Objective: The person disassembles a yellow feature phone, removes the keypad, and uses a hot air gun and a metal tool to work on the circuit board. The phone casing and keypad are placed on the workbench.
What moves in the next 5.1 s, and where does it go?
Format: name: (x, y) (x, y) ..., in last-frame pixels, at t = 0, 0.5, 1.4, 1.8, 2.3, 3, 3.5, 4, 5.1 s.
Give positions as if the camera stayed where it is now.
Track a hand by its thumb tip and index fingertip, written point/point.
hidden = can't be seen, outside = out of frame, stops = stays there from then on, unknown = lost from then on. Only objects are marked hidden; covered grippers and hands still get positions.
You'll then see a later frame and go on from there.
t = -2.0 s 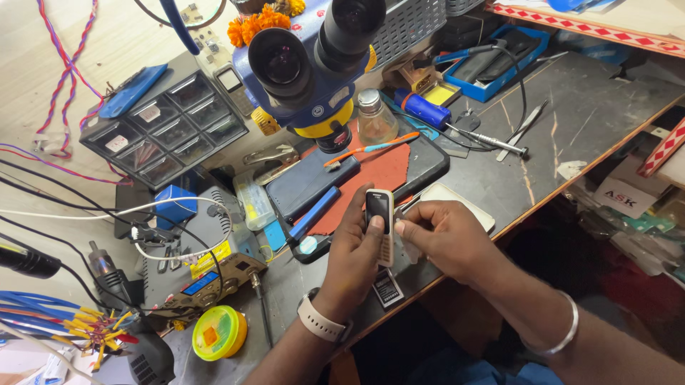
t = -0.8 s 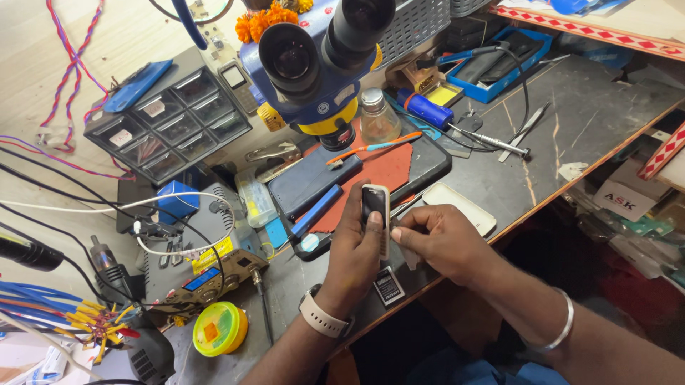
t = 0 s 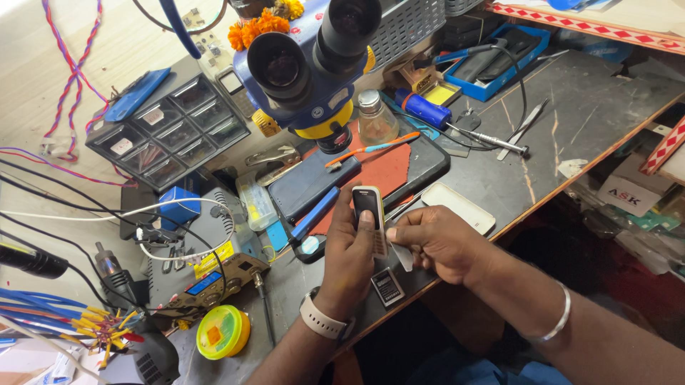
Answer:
yellow phone housing: hidden hidden (376, 222) (393, 241) (402, 247) (385, 233) (384, 249) (401, 213) (403, 213)
flat metal blade tool: (401, 253) (402, 264) (458, 208) (486, 180) stops
left hand: (369, 214)/(360, 183) (365, 211)/(358, 182) (369, 202)/(390, 197) (392, 223)/(408, 252) (406, 233)/(424, 251) (384, 213)/(404, 209) (362, 204)/(416, 212) (404, 228)/(387, 221) (403, 225)/(397, 214)
right hand: (390, 232)/(393, 242) (389, 245)/(390, 254) (469, 173)/(477, 156) (406, 251)/(413, 211) (412, 252)/(428, 222) (397, 266)/(398, 255) (404, 256)/(405, 242) (414, 223)/(423, 211) (415, 217)/(426, 200)

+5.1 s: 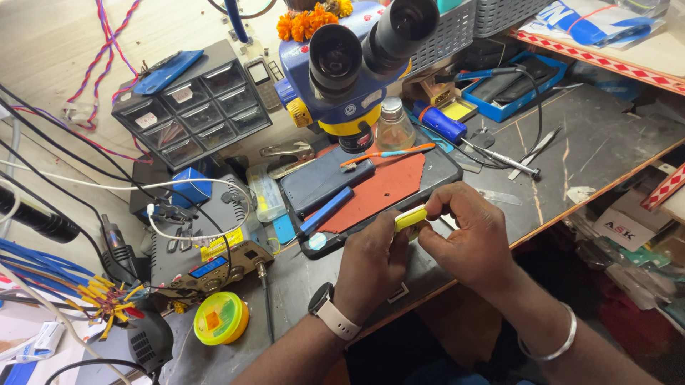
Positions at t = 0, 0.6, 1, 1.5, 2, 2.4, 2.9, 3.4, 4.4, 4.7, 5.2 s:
yellow phone housing: (410, 220) (367, 214) (382, 223) (389, 234) (395, 237) (397, 234) (399, 228) stops
flat metal blade tool: (501, 197) (501, 197) (485, 198) (439, 207) (420, 207) (423, 207) (424, 217) (420, 223) (496, 188) stops
left hand: (409, 232)/(404, 220) (361, 207)/(370, 196) (378, 215)/(388, 204) (386, 224)/(393, 203) (390, 229)/(399, 205) (392, 231)/(399, 207) (389, 235)/(398, 198) (387, 236)/(394, 203) (395, 240)/(405, 222) (399, 247)/(389, 238) (395, 240)/(389, 242)
right hand: (421, 225)/(435, 210) (502, 182)/(507, 165) (497, 208)/(502, 203) (441, 216)/(435, 206) (425, 224)/(416, 217) (427, 226)/(423, 220) (422, 233)/(419, 229) (419, 236)/(419, 229) (405, 258)/(415, 220) (415, 245)/(415, 221) (411, 249)/(413, 223)

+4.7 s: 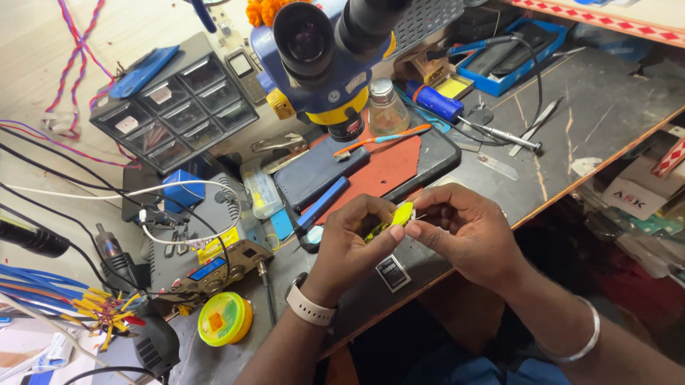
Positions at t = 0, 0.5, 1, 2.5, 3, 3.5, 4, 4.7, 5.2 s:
yellow phone housing: (399, 217) (396, 214) (404, 216) (411, 212) (414, 207) (413, 204) (412, 204) (406, 224) (414, 219)
left hand: (401, 234)/(390, 226) (396, 228)/(390, 230) (398, 225)/(397, 226) (415, 229)/(404, 218) (410, 224)/(404, 213) (413, 217)/(402, 209) (413, 218)/(403, 210) (400, 221)/(398, 209) (402, 217)/(398, 210)
right hand: (416, 231)/(416, 206) (413, 235)/(414, 208) (412, 231)/(422, 213) (420, 229)/(411, 197) (419, 227)/(414, 195) (418, 222)/(414, 191) (421, 221)/(416, 189) (420, 234)/(411, 197) (425, 233)/(414, 195)

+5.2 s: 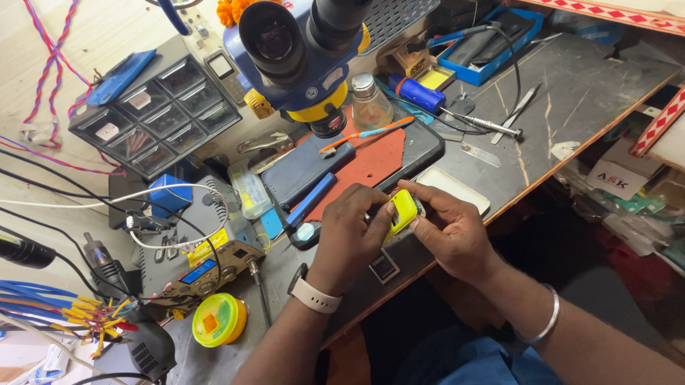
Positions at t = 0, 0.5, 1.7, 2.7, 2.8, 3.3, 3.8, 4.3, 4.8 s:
yellow phone housing: (402, 211) (404, 214) (341, 183) (309, 208) stops
white front casing with keypad: (420, 207) (423, 208) (398, 210) (405, 212) (405, 211) (403, 203) (415, 135) (427, 135) (427, 135)
phone circuit board with screen: hidden hidden (392, 208) (395, 208) (396, 208) (382, 192) (345, 194) (369, 207) (373, 199)
left hand: (391, 209)/(386, 203) (396, 213)/(387, 205) (353, 196)/(347, 175) (397, 230)/(390, 195) (398, 233)/(390, 196) (372, 194)/(374, 191) (353, 197)/(351, 181) (354, 224)/(377, 211) (369, 222)/(383, 185)
right hand: (414, 224)/(401, 187) (417, 221)/(402, 194) (410, 217)/(405, 186) (414, 223)/(406, 184) (414, 223)/(406, 184) (412, 217)/(406, 176) (434, 131)/(442, 94) (486, 164)/(498, 159) (498, 164)/(499, 159)

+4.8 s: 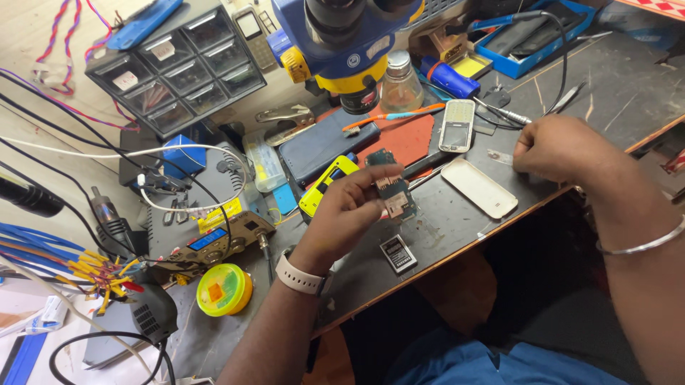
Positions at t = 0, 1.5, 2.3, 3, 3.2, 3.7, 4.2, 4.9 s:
phone circuit board with screen: (390, 186) (396, 197) (396, 196) (395, 198) (387, 188) (383, 174) (382, 186) (375, 178)
flat metal blade tool: (500, 157) (410, 192) (425, 210) (425, 209) (413, 196) (385, 358) hidden hidden
left hand: (382, 208)/(401, 173) (392, 199)/(399, 157) (384, 205)/(398, 156) (383, 205)/(397, 158) (376, 195)/(383, 151) (372, 186)/(379, 137) (373, 191)/(377, 147) (366, 178)/(363, 141)
right hand: (519, 165)/(521, 160) (422, 199)/(423, 191) (417, 200)/(415, 209) (419, 199)/(419, 207) (422, 191)/(418, 197) (410, 351)/(396, 352) (380, 374)/(385, 372) (447, 182)/(447, 168)

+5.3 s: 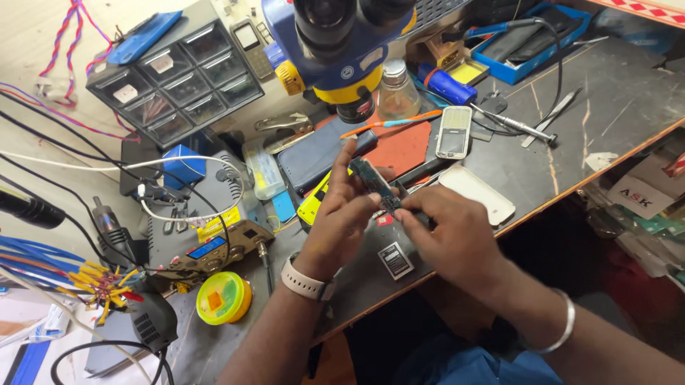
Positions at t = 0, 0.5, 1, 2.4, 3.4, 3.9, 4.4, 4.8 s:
phone circuit board with screen: (378, 186) (359, 209) (366, 219) (370, 216) (370, 221) (373, 221) (377, 219) (375, 214)
flat metal blade tool: (420, 217) (405, 208) (392, 217) (388, 215) (393, 219) (386, 222) (387, 222) (401, 213)
left hand: (374, 201)/(354, 142) (343, 163)/(369, 169) (340, 163)/(376, 178) (337, 164)/(376, 176) (340, 167)/(378, 181) (348, 170)/(383, 185) (353, 170)/(387, 184) (345, 166)/(380, 179)
right hand: (399, 214)/(404, 203) (414, 215)/(409, 186) (399, 222)/(395, 218) (395, 224)/(397, 220) (397, 228)/(396, 227) (384, 233)/(389, 232) (389, 234)/(394, 227) (406, 217)/(404, 214)

